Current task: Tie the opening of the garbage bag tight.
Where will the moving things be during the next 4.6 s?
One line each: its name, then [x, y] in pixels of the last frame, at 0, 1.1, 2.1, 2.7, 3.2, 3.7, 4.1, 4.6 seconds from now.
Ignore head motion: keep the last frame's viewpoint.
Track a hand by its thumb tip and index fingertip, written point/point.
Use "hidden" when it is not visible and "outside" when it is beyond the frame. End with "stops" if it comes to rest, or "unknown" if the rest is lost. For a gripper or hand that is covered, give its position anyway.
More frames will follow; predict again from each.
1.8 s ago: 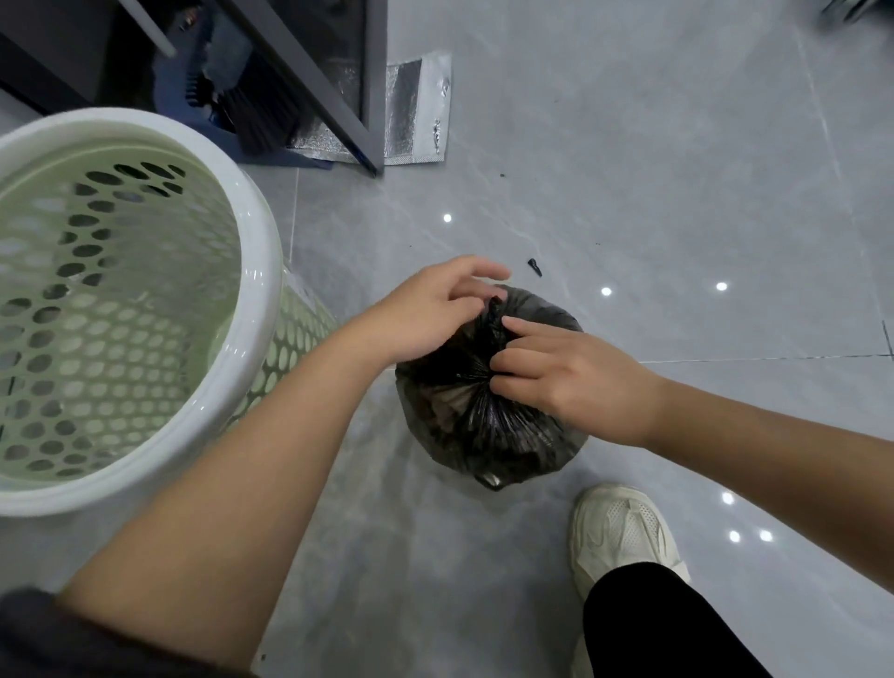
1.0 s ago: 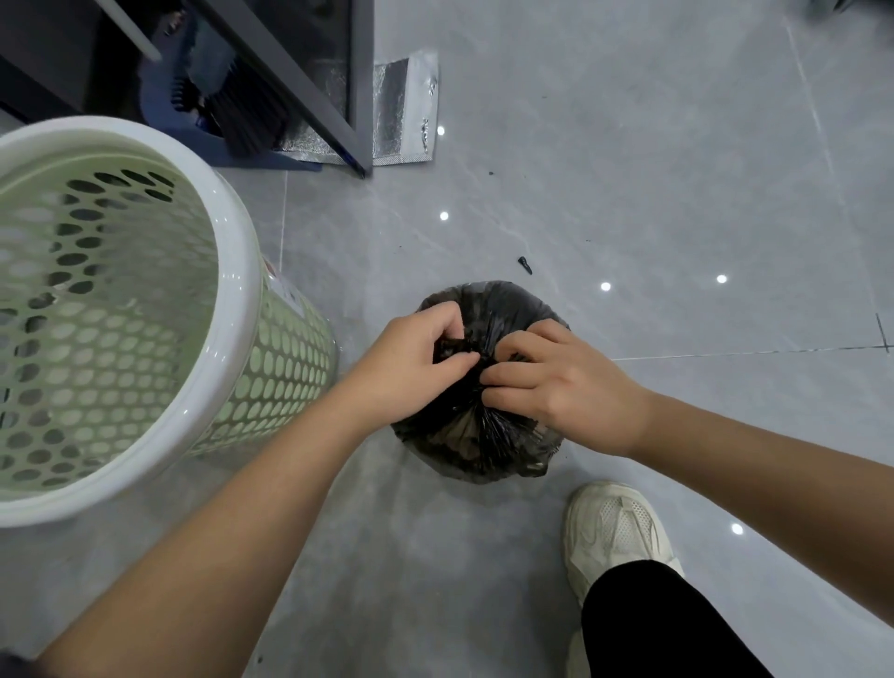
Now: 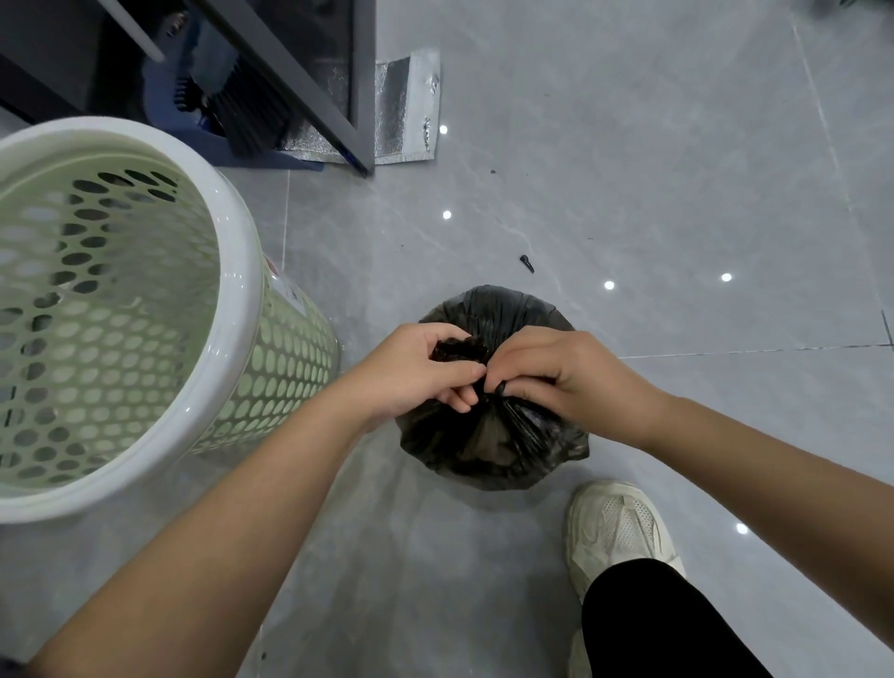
small knotted black garbage bag: [492, 390] [479, 503] [509, 399] [512, 410] [516, 408] [515, 407] [519, 389] [519, 403]
left hand: [479, 370]/[481, 356] [527, 414]/[536, 414] [488, 315]/[506, 305] [508, 342]/[508, 349] [499, 344]/[517, 341] [486, 342]/[491, 365] [512, 355]/[505, 307] [481, 346]/[497, 342]
right hand: [496, 383]/[483, 384] [496, 482]/[489, 492] [523, 352]/[511, 349] [525, 367]/[518, 363] [518, 365]/[511, 364] [512, 371]/[501, 350] [526, 347]/[508, 345] [515, 360]/[506, 355]

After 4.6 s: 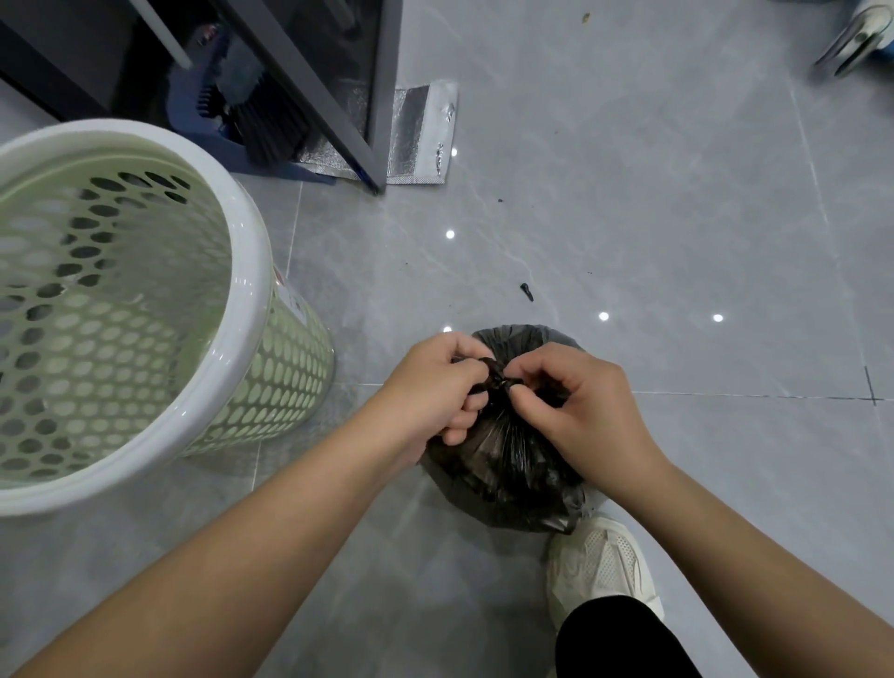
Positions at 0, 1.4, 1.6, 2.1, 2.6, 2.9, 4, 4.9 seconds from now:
small knotted black garbage bag: [511, 431] [510, 439] [509, 450] [506, 402] [513, 405] [526, 401] [515, 399] [656, 326]
left hand: [478, 371]/[495, 368] [502, 368]/[500, 359] [494, 354]/[479, 395] [516, 370]/[512, 373] [513, 355]/[516, 363] [531, 345]/[534, 347] [513, 367]/[517, 362] [614, 229]/[632, 213]
right hand: [510, 387]/[503, 382] [522, 376]/[504, 370] [516, 387]/[501, 367] [529, 362]/[523, 358] [523, 365]/[525, 367] [541, 361]/[530, 367] [530, 371]/[542, 359] [676, 308]/[691, 292]

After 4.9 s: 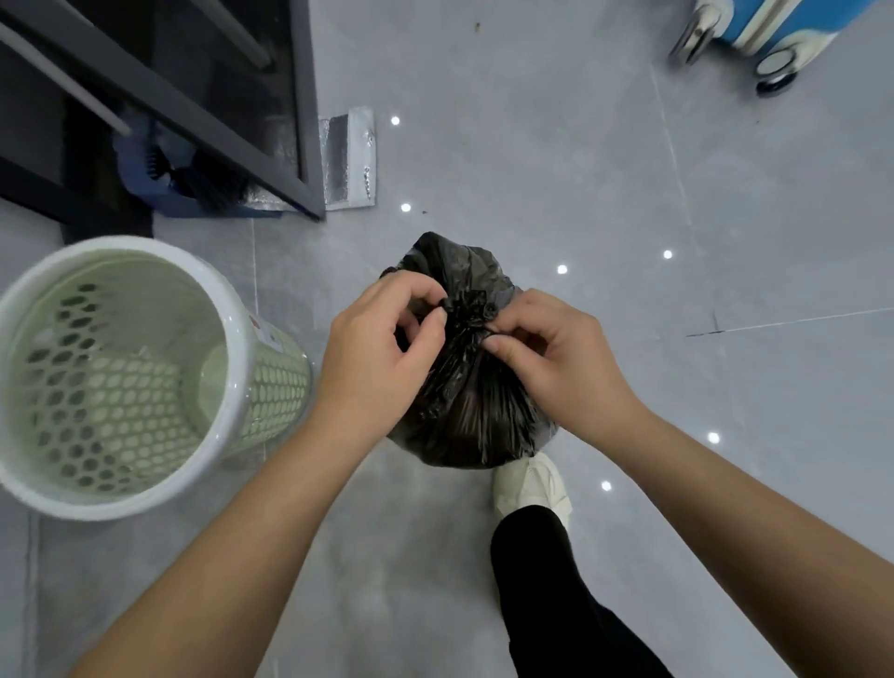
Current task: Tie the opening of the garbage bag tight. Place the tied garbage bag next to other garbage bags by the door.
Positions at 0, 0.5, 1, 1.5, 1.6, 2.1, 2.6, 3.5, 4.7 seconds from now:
small knotted black garbage bag: [467, 356] hidden hidden hidden hidden hidden hidden hidden outside

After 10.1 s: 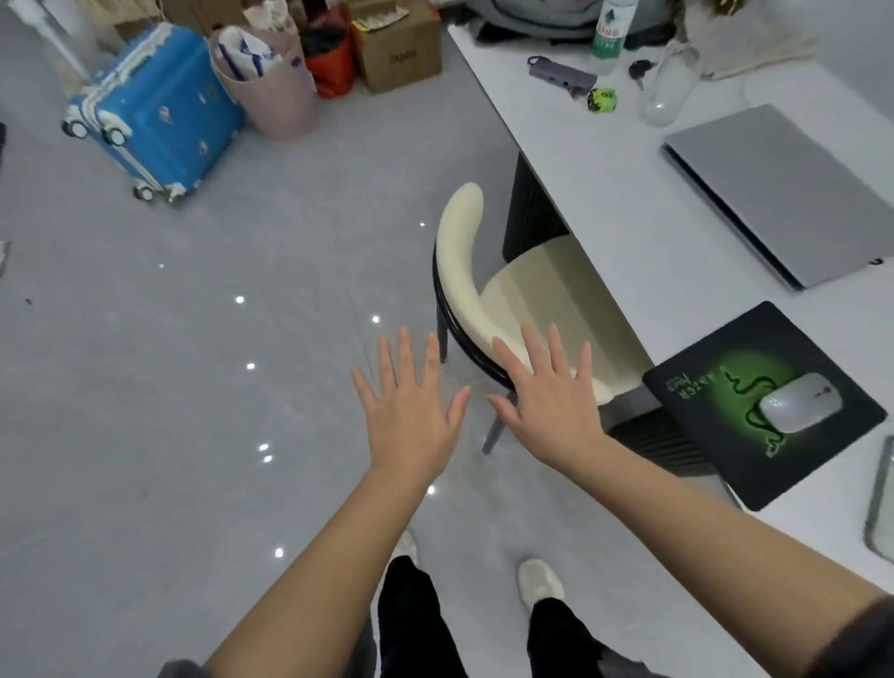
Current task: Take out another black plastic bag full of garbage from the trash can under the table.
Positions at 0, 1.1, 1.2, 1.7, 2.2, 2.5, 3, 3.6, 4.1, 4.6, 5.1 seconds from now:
black garbage bag of paper waste: hidden [875, 577] [875, 577] [875, 577] [875, 577] [877, 581] outside [875, 592] [855, 583] [874, 597] [875, 584]
left hand: [464, 384]/[428, 333] outside outside outside [825, 589]/[790, 577] [825, 582]/[825, 588] [879, 583]/outside [883, 605]/[859, 604] [824, 586]/[827, 584] outside/[889, 642] outside
right hand: [490, 391]/[500, 337] outside outside outside [884, 585]/[884, 554] [886, 585]/[883, 555] [873, 567]/[852, 551] outside outside outside outside

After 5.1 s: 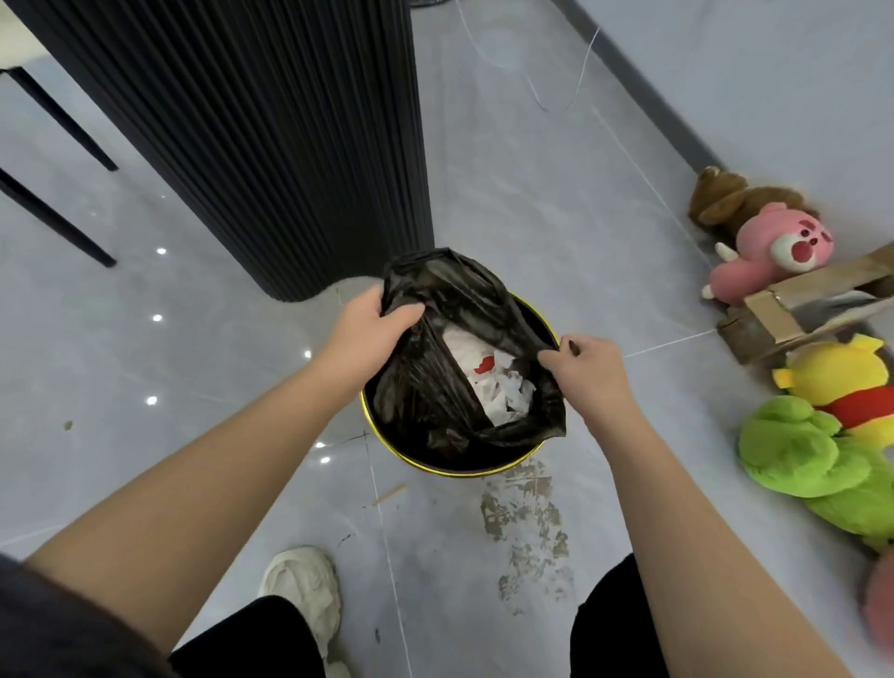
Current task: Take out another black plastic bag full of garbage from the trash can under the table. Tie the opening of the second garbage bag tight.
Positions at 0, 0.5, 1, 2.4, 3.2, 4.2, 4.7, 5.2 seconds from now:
black garbage bag of paper waste: [464, 366] [475, 379] [465, 386] [448, 382] [512, 335] [308, 428] [357, 467] [360, 461]
left hand: [421, 311]/[425, 303] [451, 378]/[469, 332] [478, 348]/[483, 334] [362, 375]/[359, 389] [437, 386]/[437, 385] [296, 428]/[269, 326] [307, 419]/[330, 405] [326, 389]/[334, 392]
right hand: [544, 359]/[577, 363] [532, 421]/[552, 402] [521, 342]/[528, 336] [474, 323]/[491, 358] [536, 216]/[520, 241] [258, 316]/[286, 343] [336, 360]/[339, 389] [336, 358]/[361, 338]

